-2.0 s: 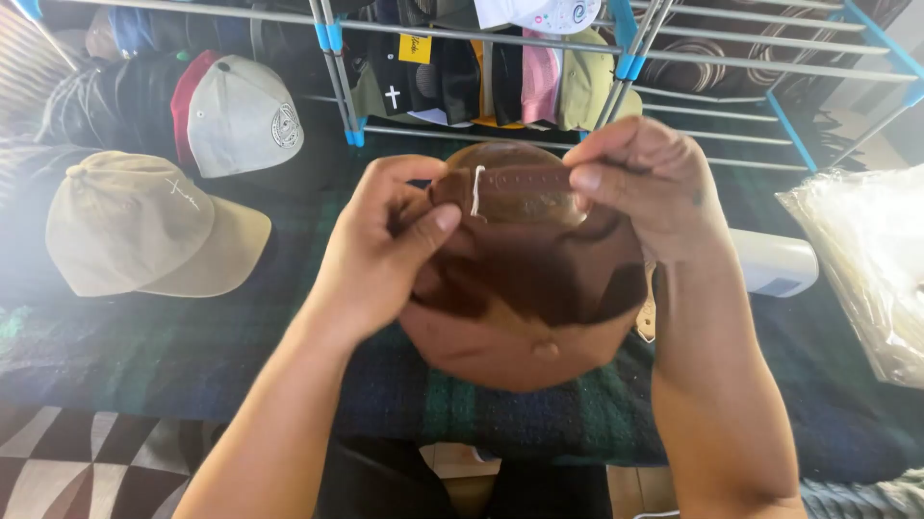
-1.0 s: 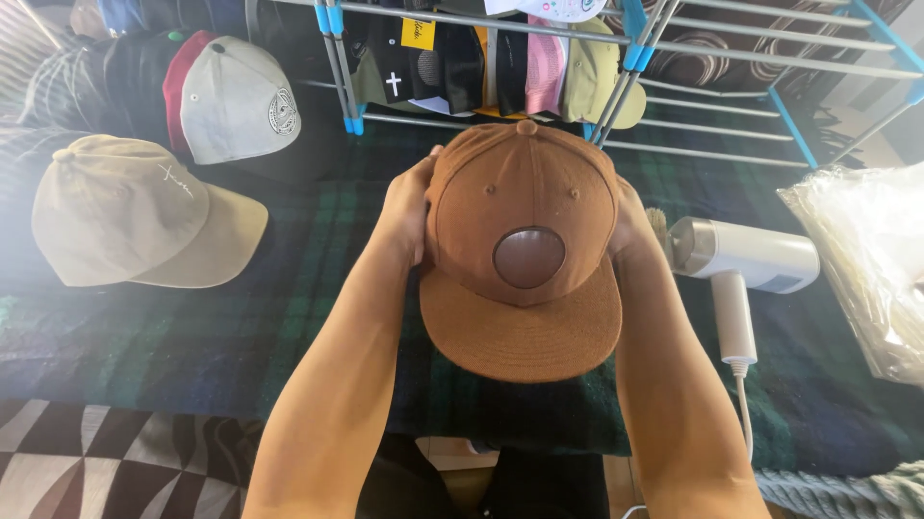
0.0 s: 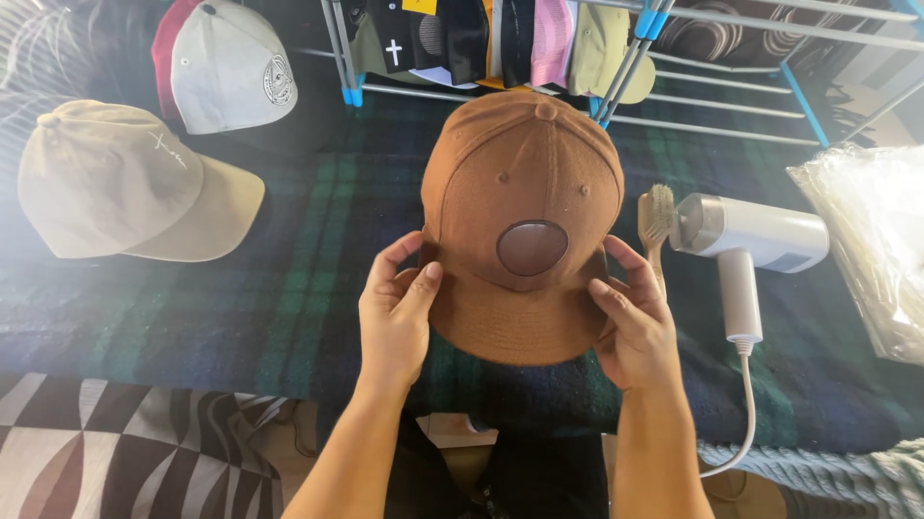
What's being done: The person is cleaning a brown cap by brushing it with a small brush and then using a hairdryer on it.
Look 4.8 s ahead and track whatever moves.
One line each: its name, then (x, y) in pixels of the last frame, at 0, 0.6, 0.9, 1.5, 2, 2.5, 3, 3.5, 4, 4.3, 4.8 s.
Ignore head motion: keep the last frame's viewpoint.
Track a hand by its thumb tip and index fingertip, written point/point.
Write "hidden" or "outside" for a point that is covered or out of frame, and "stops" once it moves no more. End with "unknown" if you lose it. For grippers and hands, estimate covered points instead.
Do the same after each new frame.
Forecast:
small wooden brush: (655, 231) (655, 231) (655, 231) (662, 236) (665, 239) (516, 304) (443, 223) (383, 261) (415, 181) (407, 105) (414, 167)
left hand: (434, 268)/(421, 236) (431, 149)/(432, 110) (449, 131)/(469, 109) (426, 160)/(458, 173) (449, 275)/(429, 242) (539, 441)/(495, 349) (459, 240)/(428, 162) (389, 269)/(387, 244) (432, 207)/(431, 152) (407, 106)/(412, 100) (422, 193)/(412, 152)
right hand: (595, 284)/(609, 240) (631, 172)/(610, 144) (622, 153)/(620, 134) (636, 165)/(624, 211) (655, 265)/(672, 256) (565, 414)/(559, 430) (599, 270)/(611, 248) (586, 261)/(595, 250) (590, 262)/(594, 247) (592, 262)/(598, 245) (585, 266)/(595, 248)

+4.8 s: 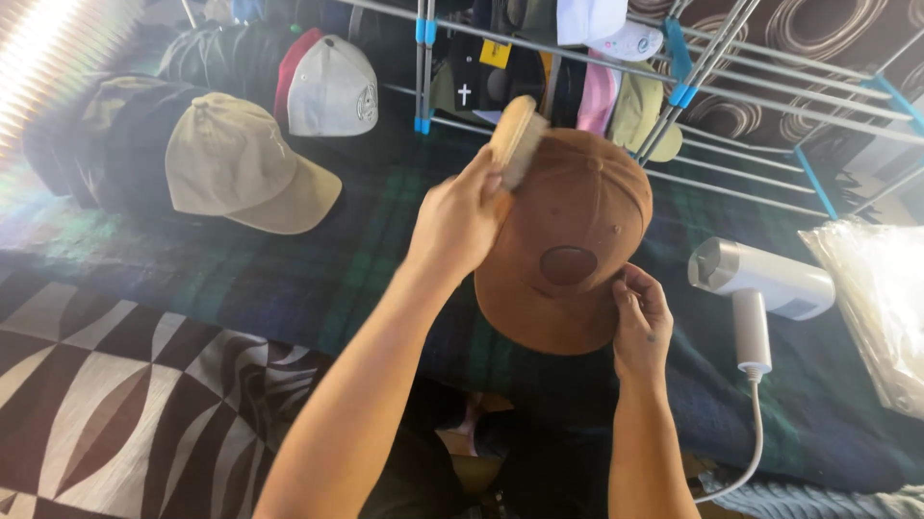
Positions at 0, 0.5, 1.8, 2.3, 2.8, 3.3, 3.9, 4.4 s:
small wooden brush: (513, 151) (466, 210) (576, 392) (488, 314) (706, 310) (730, 277) (653, 249) (702, 215)
left hand: (499, 187)/(494, 156) (457, 239)/(447, 214) (542, 417)/(551, 394) (489, 361)/(483, 348) (469, 292)/(482, 271) (479, 290)/(496, 267) stops
right hand: (617, 279)/(626, 266) (615, 282)/(625, 266) (643, 302)/(637, 283) (550, 398)/(541, 346) (725, 357)/(734, 344) (741, 335)/(746, 330) (672, 302)/(673, 292) (723, 248)/(718, 251)

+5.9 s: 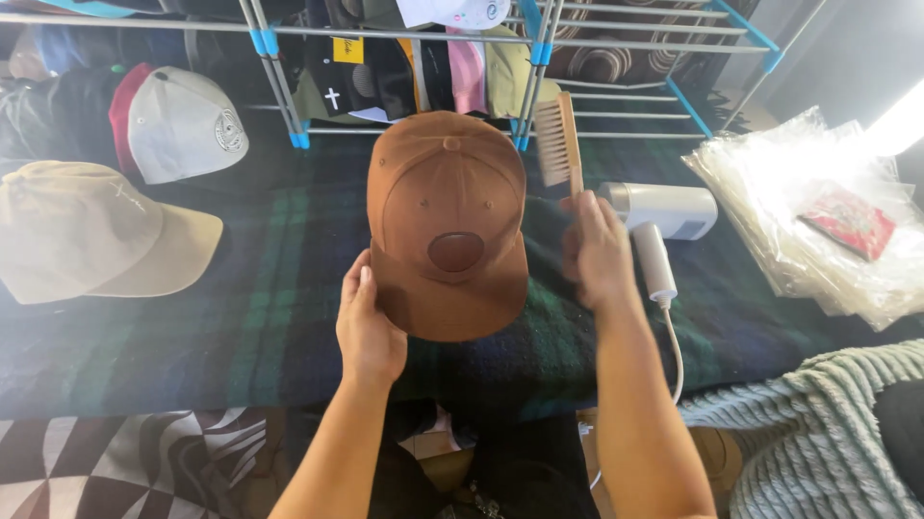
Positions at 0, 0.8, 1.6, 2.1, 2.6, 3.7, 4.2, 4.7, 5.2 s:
small wooden brush: (562, 148) (527, 140) (462, 269) (548, 231) (587, 250) (553, 289) (383, 348) (425, 325) (417, 374)
left hand: (363, 271)/(367, 252) (378, 276)/(362, 246) (350, 279)/(360, 253) (328, 286)/(370, 264) (334, 284)/(375, 261) (333, 290)/(378, 264) (298, 316)/(380, 271) (290, 322)/(382, 270) (301, 319)/(383, 274)
right hand: (589, 192)/(563, 206) (563, 169)/(552, 183) (514, 304)/(512, 289) (582, 265)/(593, 253) (621, 275)/(625, 269) (597, 312)/(598, 305) (429, 355)/(434, 345) (475, 339)/(467, 327) (466, 374)/(461, 360)

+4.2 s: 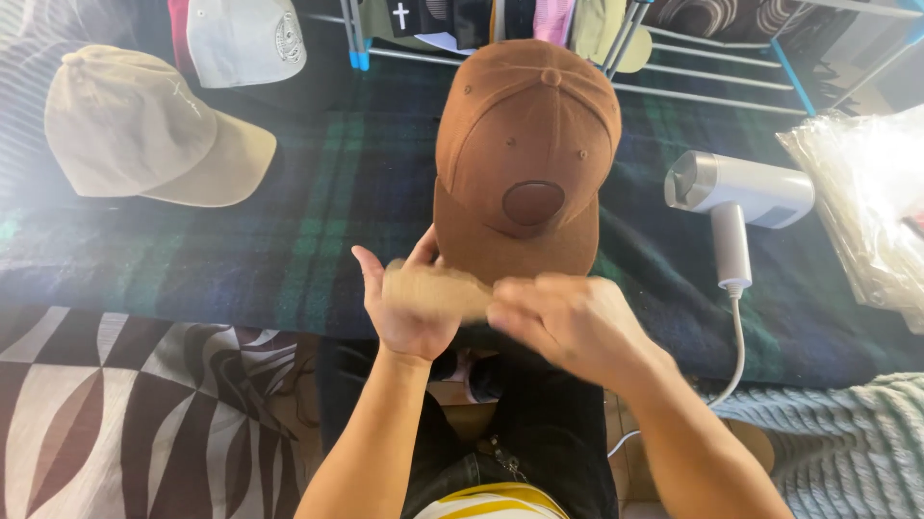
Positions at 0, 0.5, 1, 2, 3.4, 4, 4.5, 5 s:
small wooden brush: (445, 296) (489, 278) (474, 327) (558, 239) (626, 152) (628, 177) (606, 178) (653, 129)
left hand: (353, 249)/(444, 213) (346, 253)/(447, 212) (356, 252)/(445, 217) (388, 242)/(440, 220) (400, 238)/(441, 221) stops
right hand: (494, 310)/(496, 300) (542, 301)/(533, 286) (526, 336)/(522, 320) (598, 255)/(608, 234) (658, 141)/(653, 152) (634, 233)/(609, 230) (621, 178)/(611, 185) (669, 196)/(658, 178)

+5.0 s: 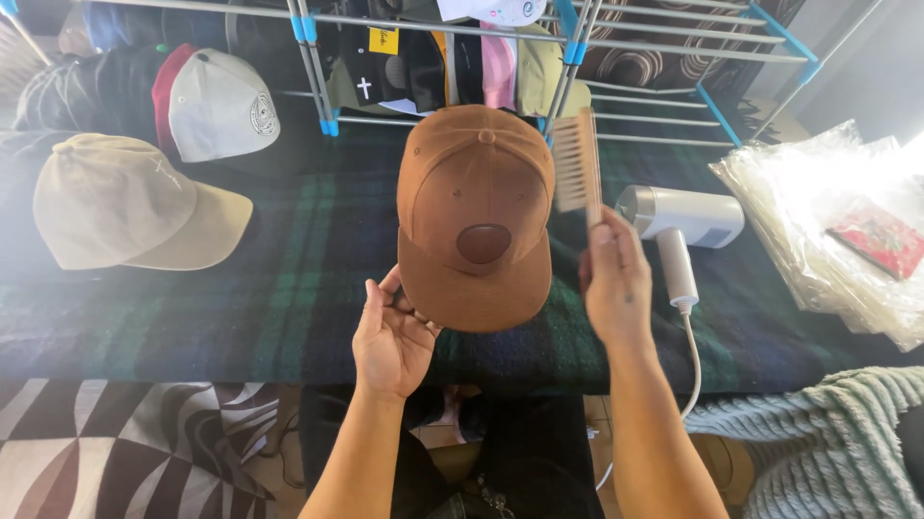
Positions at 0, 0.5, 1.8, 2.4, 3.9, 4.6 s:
small wooden brush: (582, 173) (418, 295) (587, 262) (406, 304) (367, 158) (374, 161)
left hand: (367, 287)/(403, 266) (361, 295)/(401, 274) (337, 295)/(405, 269) (436, 361)/(434, 334) (359, 198)/(348, 172) (369, 213)/(351, 178)
right hand: (603, 229)/(593, 215) (462, 318)/(464, 300) (628, 300)/(622, 283) (461, 403)/(446, 361) (547, 235)/(546, 232) (542, 233)/(538, 232)

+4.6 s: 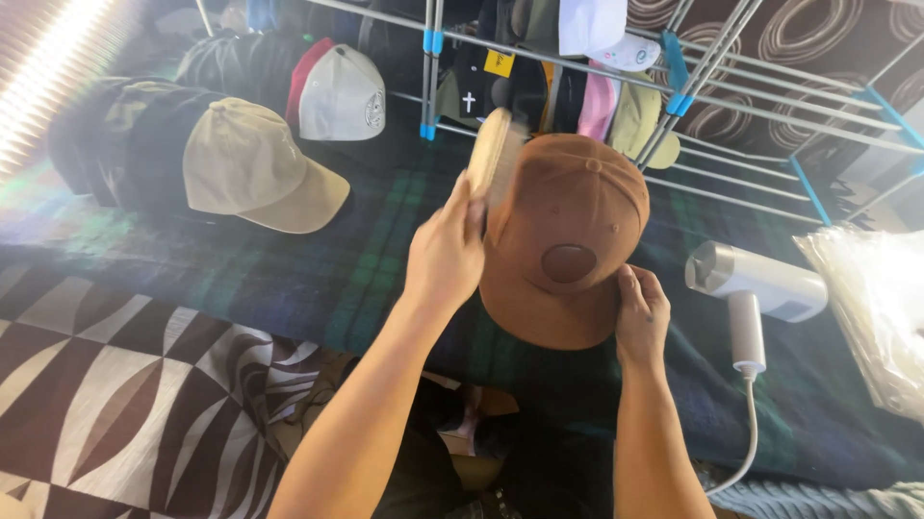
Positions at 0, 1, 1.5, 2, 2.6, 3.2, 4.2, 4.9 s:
small wooden brush: (491, 166) (553, 146) (466, 242) (583, 410) (507, 291) (535, 304) (561, 299) (733, 289)
left hand: (476, 212)/(464, 177) (520, 169)/(527, 147) (454, 276)/(445, 254) (549, 442)/(551, 379) (439, 331)/(452, 320) (480, 300)/(497, 286) (434, 290)/(502, 285) (458, 285)/(500, 279)
right hand: (622, 267)/(617, 265) (620, 272)/(615, 275) (618, 274)/(611, 277) (640, 275)/(627, 279) (542, 347)/(538, 307) (576, 330)/(587, 319) (602, 329)/(605, 328) (742, 333)/(750, 333)

